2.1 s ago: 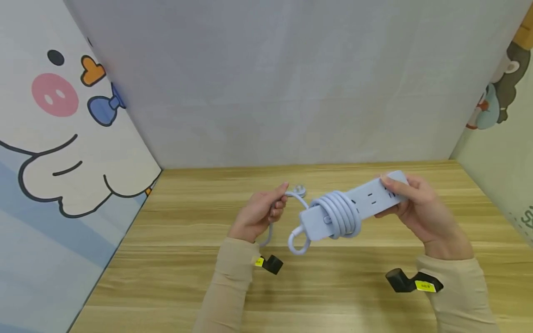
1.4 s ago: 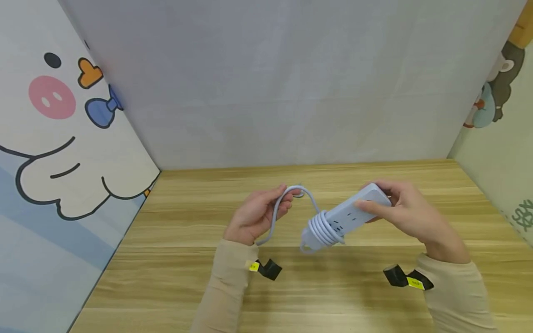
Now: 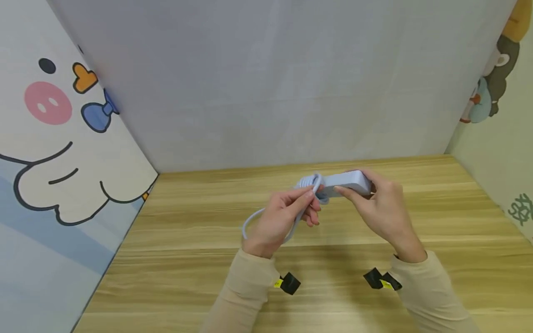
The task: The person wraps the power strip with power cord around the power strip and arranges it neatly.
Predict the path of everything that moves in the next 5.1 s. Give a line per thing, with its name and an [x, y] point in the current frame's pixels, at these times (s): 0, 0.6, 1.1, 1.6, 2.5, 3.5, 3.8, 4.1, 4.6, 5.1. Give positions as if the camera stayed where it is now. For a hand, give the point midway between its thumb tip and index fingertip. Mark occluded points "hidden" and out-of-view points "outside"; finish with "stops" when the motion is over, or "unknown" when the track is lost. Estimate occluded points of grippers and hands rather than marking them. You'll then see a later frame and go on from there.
white power strip with cord: [333, 185] [336, 169] [343, 162] [361, 148] [369, 174] [338, 209] [337, 186] [344, 173] [353, 159] [367, 149]
left hand: [312, 193] [326, 197] [326, 203] [318, 194] [283, 200] [288, 181] [299, 184] [307, 183] [324, 190] [348, 209]
right hand: [334, 183] [348, 167] [364, 161] [383, 148] unknown

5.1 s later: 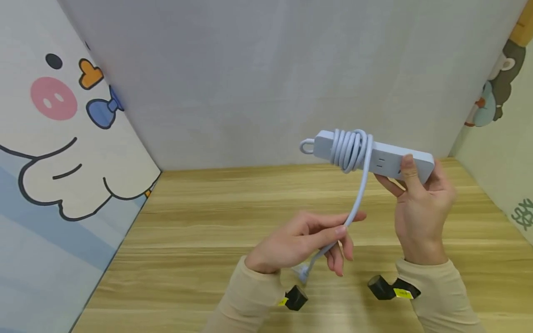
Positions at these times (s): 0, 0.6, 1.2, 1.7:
white power strip with cord: [372, 156] [379, 154] [376, 166] [363, 205]
left hand: [348, 221] [339, 222] [305, 218] [278, 214]
right hand: [394, 156] [403, 155] [403, 155] [385, 181]

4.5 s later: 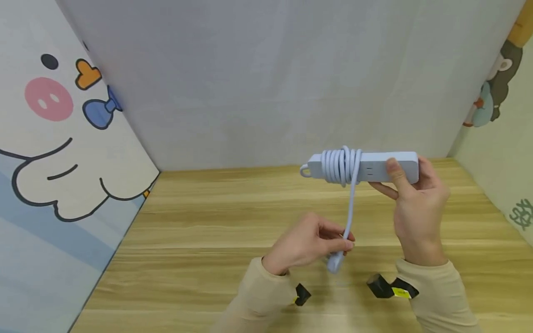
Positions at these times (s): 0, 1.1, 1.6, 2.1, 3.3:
white power strip with cord: [363, 166] [357, 170] [348, 177] [338, 196] hidden
left hand: [347, 241] [331, 226] [298, 202] [286, 196] unknown
right hand: [381, 158] [380, 161] [370, 162] [355, 177] unknown

